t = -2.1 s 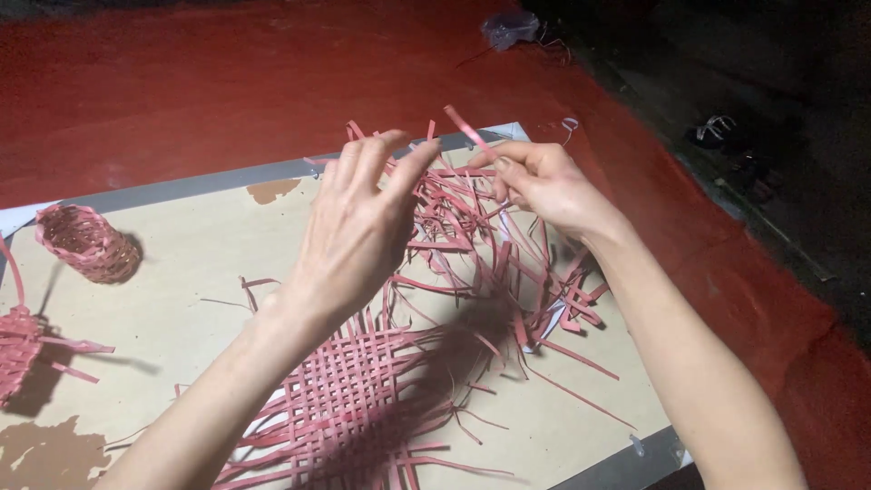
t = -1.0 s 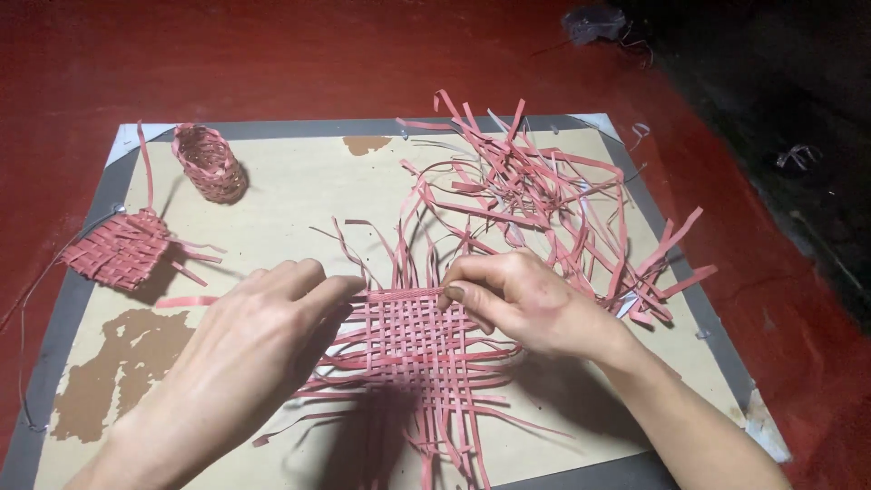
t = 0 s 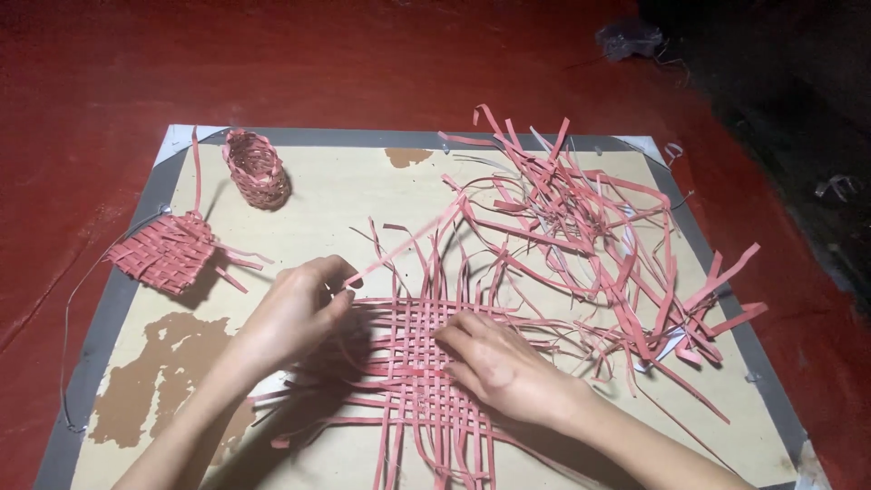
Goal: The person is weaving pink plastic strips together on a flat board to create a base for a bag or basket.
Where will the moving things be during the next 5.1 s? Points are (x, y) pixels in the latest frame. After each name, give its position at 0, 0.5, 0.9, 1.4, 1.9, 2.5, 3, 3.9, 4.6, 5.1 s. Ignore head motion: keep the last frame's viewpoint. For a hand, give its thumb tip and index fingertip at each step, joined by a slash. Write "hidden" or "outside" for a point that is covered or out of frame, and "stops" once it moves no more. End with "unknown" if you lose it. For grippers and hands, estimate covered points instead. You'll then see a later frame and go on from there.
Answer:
pink plastic strip: (388, 256) (413, 298) (412, 299) (417, 272) (408, 272) (409, 302) (409, 301) (419, 426) (405, 418) (395, 413)
left hand: (348, 296)/(348, 295) (369, 310)/(380, 304) (377, 309)/(379, 312) (391, 287)/(383, 284) (382, 286)/(369, 291) (395, 298)/(389, 298) (397, 299)/(391, 297) (371, 456)/(368, 427) (379, 460)/(388, 419) (375, 462)/(375, 385)
right hand: (445, 364)/(434, 339) (408, 348)/(413, 300) (407, 348)/(412, 305) (410, 346)/(411, 297) (409, 349)/(407, 301) (411, 353)/(400, 318) (411, 350)/(401, 316) (410, 350)/(398, 314) (394, 360)/(399, 314) (397, 361)/(400, 317)

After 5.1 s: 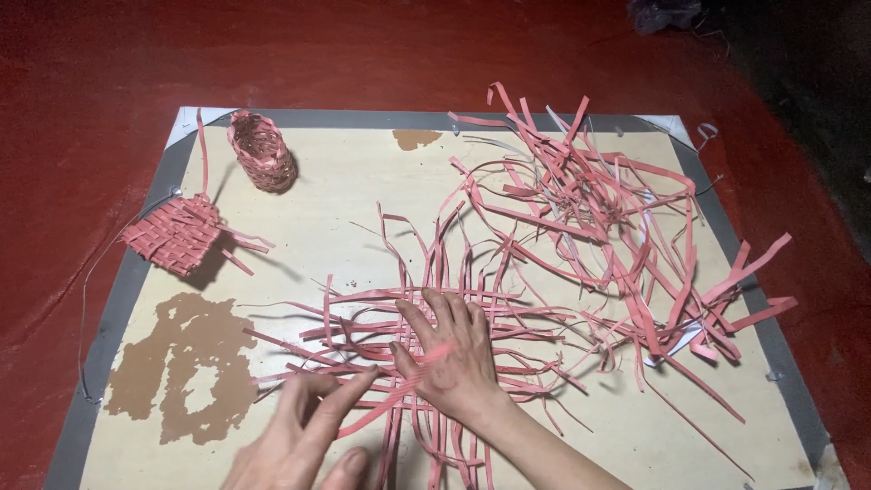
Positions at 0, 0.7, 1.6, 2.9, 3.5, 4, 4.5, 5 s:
pink plastic strip: (388, 402) (417, 223) (417, 230) (386, 131) (438, 277) (428, 258) (394, 234) (398, 222)
left hand: (365, 449)/(370, 372) (404, 261)/(397, 265) (404, 269)/(421, 272) (380, 218)/(386, 192) (409, 287)/(426, 291) (409, 275)/(391, 284) (400, 259)/(406, 267) (390, 251)/(407, 242)
right hand: (395, 348)/(400, 304) (396, 346)/(408, 311) (396, 347)/(404, 308) (398, 350)/(407, 316) (400, 354)/(423, 338) (406, 357)/(402, 312) (398, 350)/(414, 327) (398, 346)/(408, 318)

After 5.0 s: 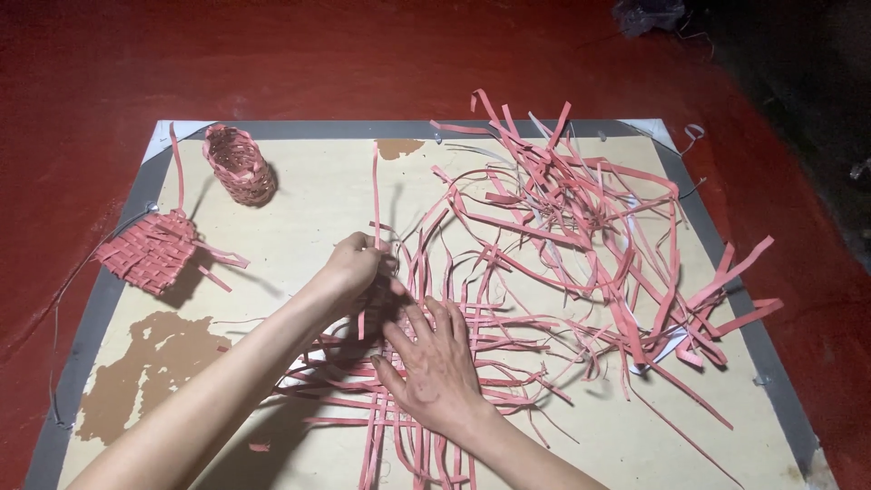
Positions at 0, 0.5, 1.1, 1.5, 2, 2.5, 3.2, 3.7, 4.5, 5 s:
pink plastic strip: (377, 231) (401, 244) (399, 233) (414, 268) (417, 287) (416, 285) (416, 288) (417, 295) (400, 300) (403, 297)
left hand: (369, 261)/(386, 252) (388, 262)/(399, 275) (389, 254)/(400, 260) (394, 274)/(412, 275) (393, 283)/(415, 273) (386, 290)/(414, 274) (393, 289)/(413, 280) (394, 290)/(413, 274) (318, 293)/(317, 279) (381, 348)/(396, 306)
right hand: (376, 360)/(387, 330) (373, 357)/(390, 334) (373, 358)/(386, 325) (374, 360)/(384, 326) (373, 359)/(384, 323) (373, 359)/(384, 323) (374, 358)/(381, 318) (374, 358)/(381, 319) (375, 359)/(376, 315) (406, 373)/(401, 320)

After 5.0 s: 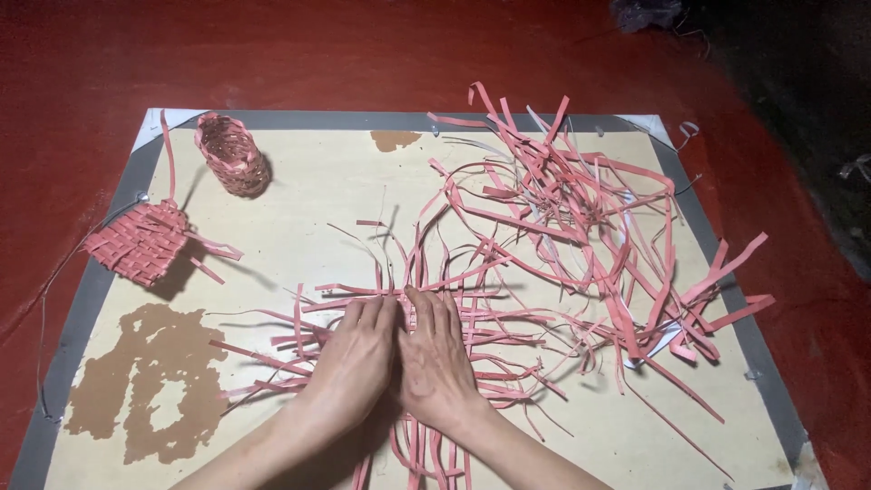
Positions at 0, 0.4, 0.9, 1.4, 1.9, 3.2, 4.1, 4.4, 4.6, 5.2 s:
pink plastic strip: (403, 291) (399, 294) (400, 292) (394, 293) (398, 294) (383, 297) stops
left hand: (380, 342)/(395, 301) (393, 348)/(397, 298) (429, 371)/(420, 313) (433, 370)/(420, 312) (434, 372)/(420, 313) (435, 372)/(416, 319) (439, 373)/(404, 311) (439, 373)/(404, 323) (436, 373)/(410, 337) (437, 372)/(418, 317)
right hand: (405, 368)/(401, 315) (399, 343)/(403, 310) (437, 331)/(420, 294) (433, 321)/(406, 290) (416, 290)/(419, 283) (394, 270)/(401, 272) (390, 261)/(394, 265) (376, 262)/(384, 260) (381, 265)/(390, 266) (394, 262)/(394, 258)

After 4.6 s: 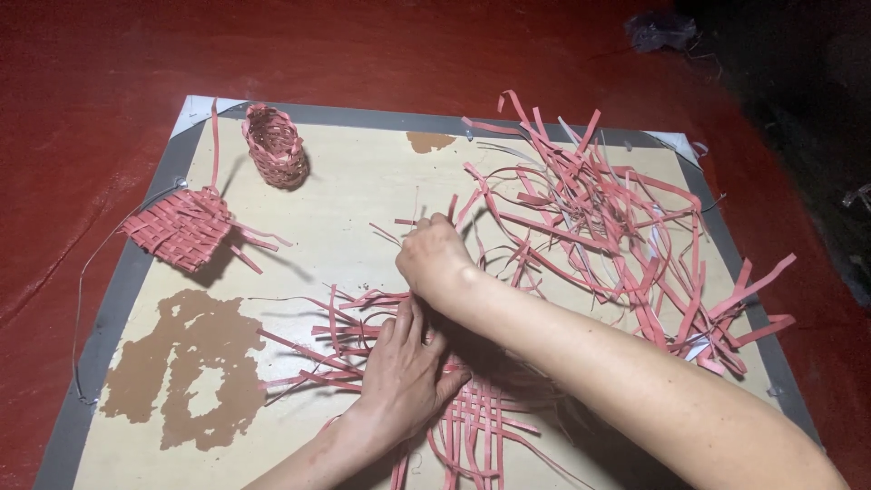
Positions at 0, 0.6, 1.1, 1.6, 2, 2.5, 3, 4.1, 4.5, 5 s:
pink plastic strip: (408, 294) (414, 290) (417, 288) (439, 283) (425, 288) (421, 288) (411, 292) (437, 281) (441, 283) (445, 289)
left hand: (466, 369)/(439, 332) (468, 368)/(450, 313) (468, 367)/(447, 316) (475, 367)/(430, 289) (471, 369)/(435, 290) (472, 368)/(440, 293) (471, 369)/(437, 305) (475, 369)/(443, 298) stops
right hand: (413, 260)/(419, 262) (428, 258)/(426, 254) (452, 275)/(433, 266) (459, 282)/(448, 280) (438, 270)/(448, 276) (429, 261)/(435, 261) (414, 264)/(416, 261) (473, 250)/(483, 262) (475, 274)/(479, 269) (481, 262)/(477, 254)

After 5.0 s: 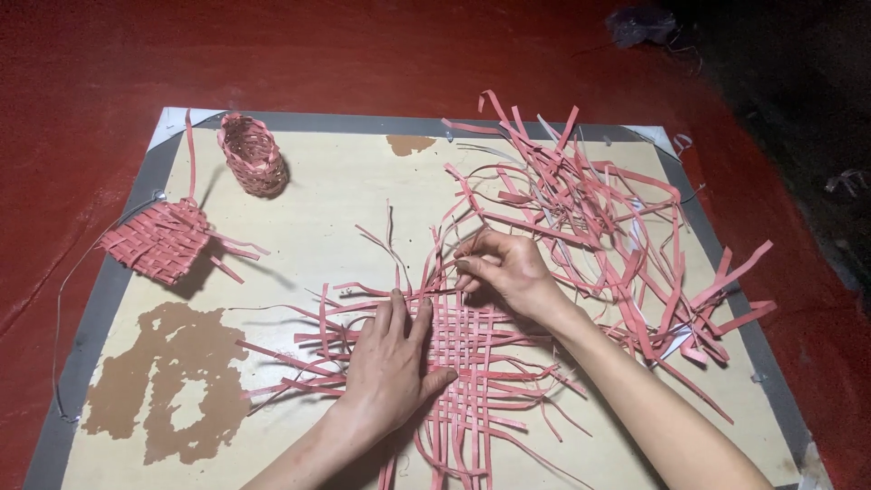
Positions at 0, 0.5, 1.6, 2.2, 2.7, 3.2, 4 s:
pink plastic strip: (425, 293) (417, 290) (435, 278) (439, 288) (435, 296) (437, 301) (460, 306)
left hand: (459, 368)/(425, 299) (458, 368)/(424, 298) (456, 369)/(421, 283) (452, 370)/(414, 294) (452, 370)/(420, 292) (451, 371)/(425, 298) (474, 374)/(458, 308)
right hand: (460, 264)/(456, 256) (438, 249)/(448, 261) (463, 317)/(456, 285) (459, 324)/(456, 295) (466, 328)/(453, 295) (468, 329)/(447, 300) (505, 328)/(468, 279)

